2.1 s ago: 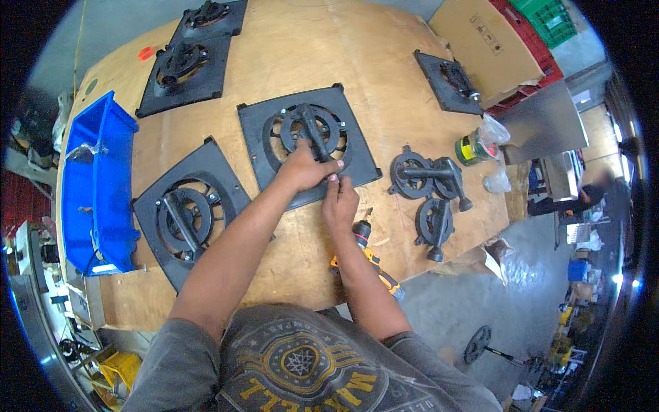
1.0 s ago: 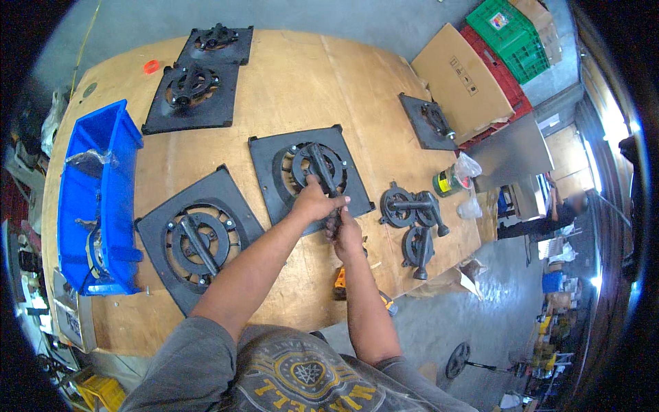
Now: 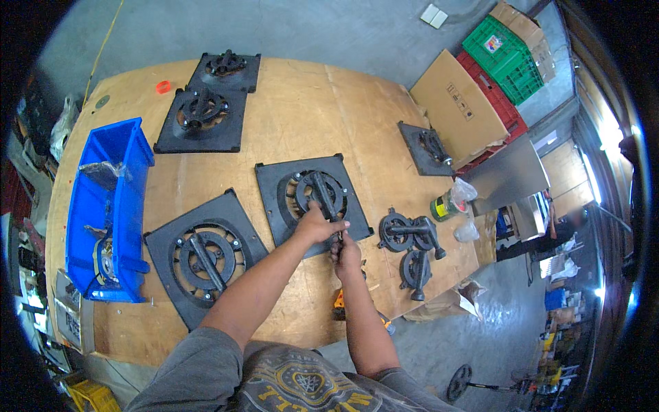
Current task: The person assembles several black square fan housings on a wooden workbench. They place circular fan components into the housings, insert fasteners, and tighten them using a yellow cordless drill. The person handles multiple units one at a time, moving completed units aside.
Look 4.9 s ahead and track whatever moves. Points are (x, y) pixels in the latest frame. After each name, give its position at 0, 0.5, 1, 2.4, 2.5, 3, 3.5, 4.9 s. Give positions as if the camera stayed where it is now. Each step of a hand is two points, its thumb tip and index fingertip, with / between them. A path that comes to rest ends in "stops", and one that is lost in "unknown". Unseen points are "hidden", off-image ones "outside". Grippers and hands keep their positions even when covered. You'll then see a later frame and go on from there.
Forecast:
small brass fitting: (340, 236) (341, 236) (351, 231) (324, 269) (322, 272) (315, 276) (329, 229) (326, 227)
round perforated silver disc: hidden hidden hidden hidden (321, 256) (310, 266) stops
left hand: (349, 226)/(315, 206) (346, 223)/(311, 202) (352, 223)/(321, 206) (336, 244)/(316, 218) (324, 259)/(314, 232) (309, 282)/(308, 273) (331, 204)/(327, 197) (337, 190)/(330, 183)
right hand: (344, 231)/(336, 239) (337, 236)/(344, 234) (346, 230)/(348, 232) (326, 266)/(330, 261) (323, 274)/(327, 271) (316, 276)/(315, 281) (325, 233)/(331, 231) (333, 227)/(320, 237)

